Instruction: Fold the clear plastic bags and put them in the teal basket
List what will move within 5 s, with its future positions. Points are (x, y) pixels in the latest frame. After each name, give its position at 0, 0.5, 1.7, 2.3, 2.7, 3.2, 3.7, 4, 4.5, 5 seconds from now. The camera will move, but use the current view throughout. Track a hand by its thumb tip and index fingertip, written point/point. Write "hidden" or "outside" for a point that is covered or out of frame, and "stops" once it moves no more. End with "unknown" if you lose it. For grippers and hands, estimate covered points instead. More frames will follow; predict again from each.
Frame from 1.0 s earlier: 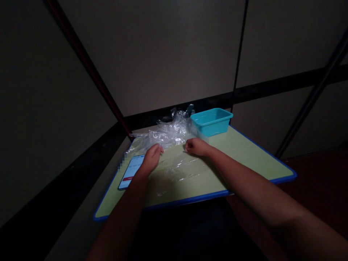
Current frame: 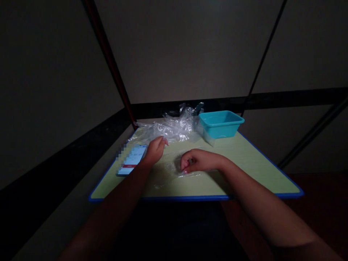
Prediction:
clear plastic bag: (174, 165) (176, 163) (175, 166) (176, 165) (175, 168) (176, 167) (176, 168) (176, 167) (180, 162) (189, 165)
left hand: (164, 138)/(167, 145) (166, 138)/(168, 146) (168, 140)/(169, 149) (169, 142)/(169, 150) (174, 145)/(175, 138) (175, 146)/(177, 137) (177, 147)/(178, 133) (180, 148)/(178, 131) (175, 144)/(179, 146) (184, 172)/(184, 166)
right hand: (183, 175)/(182, 174) (188, 195)/(171, 189) (193, 176)/(191, 175) (194, 172)/(191, 174) (192, 177)/(189, 175) (193, 173)/(190, 173) (193, 173)/(190, 173) (193, 173)/(190, 174) (192, 171)/(189, 171) (191, 167)/(190, 166)

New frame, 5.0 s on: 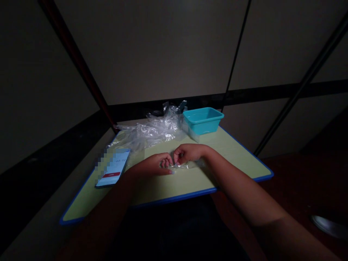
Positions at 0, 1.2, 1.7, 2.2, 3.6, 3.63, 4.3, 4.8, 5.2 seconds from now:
clear plastic bag: (177, 164) (172, 160) (173, 157) (174, 157) (163, 161) (163, 161) (162, 158) (161, 156) (160, 157)
left hand: (172, 172)/(172, 166) (162, 163)/(160, 166) (161, 158)/(157, 162) (161, 156)/(156, 159) (157, 153)/(153, 156) (157, 153)/(153, 155) (148, 171)/(147, 168) (136, 167)/(136, 170) (185, 173)/(177, 156)
right hand: (179, 166)/(177, 165) (184, 156)/(182, 157) (190, 148)/(191, 151) (191, 148)/(193, 149) (171, 153)/(167, 144) (171, 153)/(167, 144) (173, 150)/(170, 142) (172, 155)/(171, 142) (176, 148)/(173, 140)

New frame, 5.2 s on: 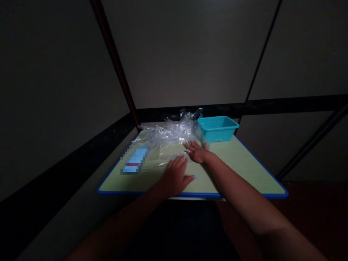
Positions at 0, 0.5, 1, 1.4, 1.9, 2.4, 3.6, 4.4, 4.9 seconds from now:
clear plastic bag: (172, 157) (174, 158) (180, 158) (184, 156) (185, 156) (177, 159) (175, 157) (174, 157) (172, 157)
left hand: (192, 174)/(187, 158) (203, 165)/(192, 153) (178, 163)/(171, 154) (192, 159)/(184, 148) (186, 155)/(182, 145) (166, 156)/(165, 154) (170, 155)/(169, 155) (169, 151)/(165, 152) (164, 145)/(160, 148)

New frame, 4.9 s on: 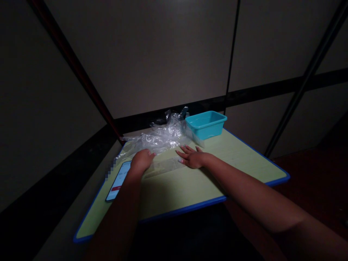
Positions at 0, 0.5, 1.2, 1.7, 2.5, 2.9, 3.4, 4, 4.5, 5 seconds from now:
left hand: (156, 154)/(152, 158) (158, 163)/(155, 162) (157, 166)/(154, 164) (157, 167)/(154, 166) (163, 160)/(158, 159) (162, 163)/(157, 162) (163, 163)/(159, 159) (162, 161)/(156, 162) (160, 160)/(159, 158) (159, 163)/(158, 161)

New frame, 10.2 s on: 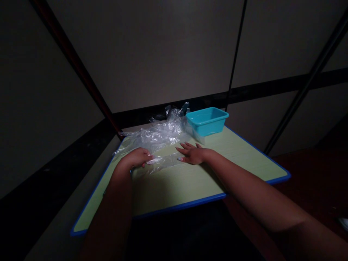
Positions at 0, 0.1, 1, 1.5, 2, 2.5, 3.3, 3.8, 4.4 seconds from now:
clear plastic bag: (164, 162) (164, 161) (165, 161) (166, 161) (167, 161) (166, 162) (164, 162) (170, 161) (177, 160)
left hand: (155, 159)/(149, 161) (156, 157)/(149, 161) (156, 156)/(158, 153) (153, 157)/(158, 158) (156, 161)/(157, 158) (150, 159)/(151, 157) (148, 159)/(147, 160) (159, 145)/(157, 141) (174, 168)/(178, 149)

